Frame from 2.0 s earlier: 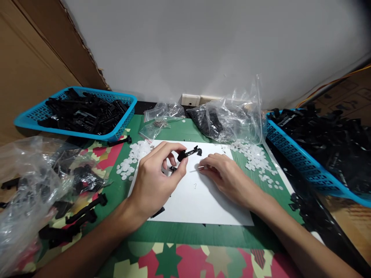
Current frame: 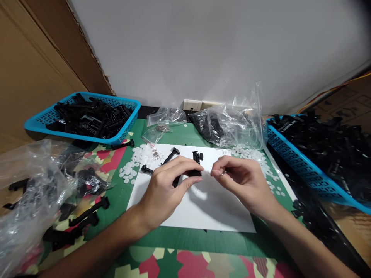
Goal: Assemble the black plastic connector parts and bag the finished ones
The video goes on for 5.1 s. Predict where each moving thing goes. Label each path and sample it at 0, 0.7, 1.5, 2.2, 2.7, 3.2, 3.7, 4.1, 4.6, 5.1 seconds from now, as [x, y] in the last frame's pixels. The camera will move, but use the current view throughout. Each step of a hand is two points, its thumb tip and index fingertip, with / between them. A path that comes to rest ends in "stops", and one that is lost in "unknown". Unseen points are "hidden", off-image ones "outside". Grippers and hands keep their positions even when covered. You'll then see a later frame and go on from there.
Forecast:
black plastic connector part: [196, 164] [205, 168] [207, 172] [207, 174] [206, 173] [209, 178] [206, 178] [208, 179] stops
thin metal tweezers: hidden [224, 203] [222, 204] [230, 201] [225, 209] [226, 202] [228, 197] [233, 201] [243, 208] [245, 221]
left hand: [198, 177]/[205, 172] [199, 182]/[200, 181] [203, 188]/[199, 187] [209, 200]/[199, 188] [207, 197]/[198, 188] [207, 197]/[199, 193] [212, 211]/[200, 194] [214, 221]/[197, 194] [212, 214]/[198, 197] [210, 220]/[199, 198]
right hand: [213, 171]/[213, 178] [217, 184]/[211, 186] [218, 185]/[212, 190] [213, 191]/[209, 192] [220, 189]/[211, 190] [214, 194]/[211, 197] [211, 192]/[211, 195] [211, 199]/[212, 199] [215, 201]/[214, 201] [216, 203]/[211, 202]

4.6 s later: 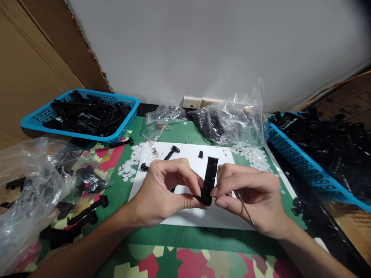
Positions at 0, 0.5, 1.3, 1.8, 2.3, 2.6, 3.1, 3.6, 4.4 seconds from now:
black plastic connector part: [209, 180] [208, 180] [204, 168] [211, 174] [202, 179] [201, 181] [200, 182] [203, 180] [200, 182]
thin metal tweezers: [244, 207] [246, 220] hidden hidden hidden [206, 167] [205, 169] [212, 166] [207, 172]
left hand: [212, 213]/[198, 196] [210, 219]/[199, 197] [210, 195]/[208, 182] [205, 187]/[204, 176] [196, 181]/[198, 181] [195, 183]/[198, 185] [194, 182]/[195, 189] [193, 181]/[197, 188] [189, 181]/[197, 189]
right hand: [215, 199]/[214, 200] [217, 202]/[212, 201] [223, 176]/[217, 153] [219, 173]/[216, 169] [213, 164]/[207, 175] [206, 163]/[207, 176] [203, 167]/[204, 176] [210, 165]/[209, 175] [205, 175]/[203, 181]

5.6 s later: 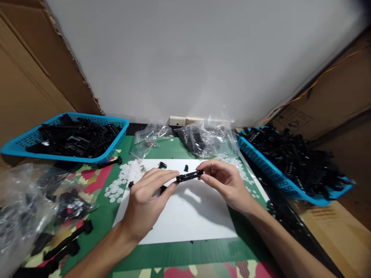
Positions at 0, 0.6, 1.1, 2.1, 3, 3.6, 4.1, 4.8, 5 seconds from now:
black plastic connector part: [189, 176] [344, 145] hidden hidden hidden hidden hidden hidden hidden
small clear zip bag of metal pins: [154, 132] [154, 132] [154, 132] [154, 132] [154, 132] [154, 132] [154, 134] [161, 121] [164, 110]
left hand: [172, 181]/[179, 175] [171, 180]/[171, 174] [167, 182]/[169, 171] [156, 183]/[162, 179] [171, 190]/[174, 180] [160, 170]/[165, 168] [140, 134]/[139, 129] [156, 108]/[155, 107] [165, 81]/[164, 84]
right hand: [200, 175]/[197, 170] [353, 146]/[354, 144] [333, 134]/[332, 136] [196, 175]/[190, 171] [232, 148]/[233, 141] [243, 144]/[247, 135] [200, 176]/[199, 180] [201, 175]/[203, 180] [200, 179]/[202, 184]

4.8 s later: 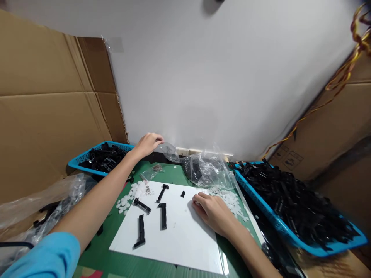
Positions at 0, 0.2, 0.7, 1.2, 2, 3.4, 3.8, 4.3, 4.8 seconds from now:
small clear zip bag of metal pins: [168, 151] [170, 144] [176, 156] [181, 194] [177, 201] [186, 192] [186, 188] [194, 190] [194, 193]
left hand: [165, 143]/[165, 141] [172, 126]/[172, 128] [179, 143]/[178, 143] [188, 178]/[184, 182] [187, 185]/[184, 193] [200, 223]/[205, 203] [147, 183]/[161, 175] [164, 158]/[177, 164] [179, 158]/[186, 166]
right hand: [196, 203]/[198, 208] [194, 205]/[196, 211] [188, 217]/[189, 222] [195, 199]/[186, 182] [193, 197]/[187, 179] unknown

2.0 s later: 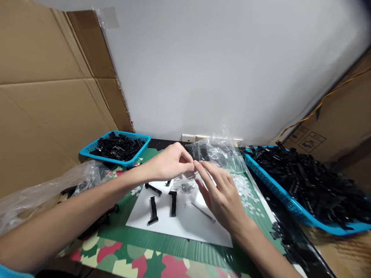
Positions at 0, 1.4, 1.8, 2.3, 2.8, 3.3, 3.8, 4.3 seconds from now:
small clear zip bag of metal pins: [187, 184] [193, 177] [190, 175] [200, 175] [201, 176] [208, 171] [200, 168] [198, 167]
left hand: [196, 168]/[194, 176] [213, 202]/[217, 184] [156, 166]/[170, 158] [171, 142]/[185, 148] [187, 143]/[193, 150] unknown

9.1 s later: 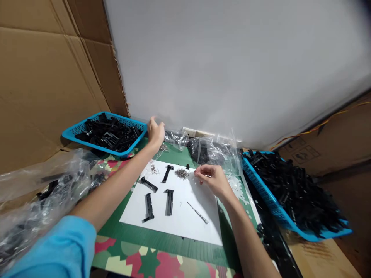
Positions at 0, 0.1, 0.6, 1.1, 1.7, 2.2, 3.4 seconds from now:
right hand: [194, 173]/[195, 175] [196, 174]/[196, 175] [201, 175]/[198, 176] stops

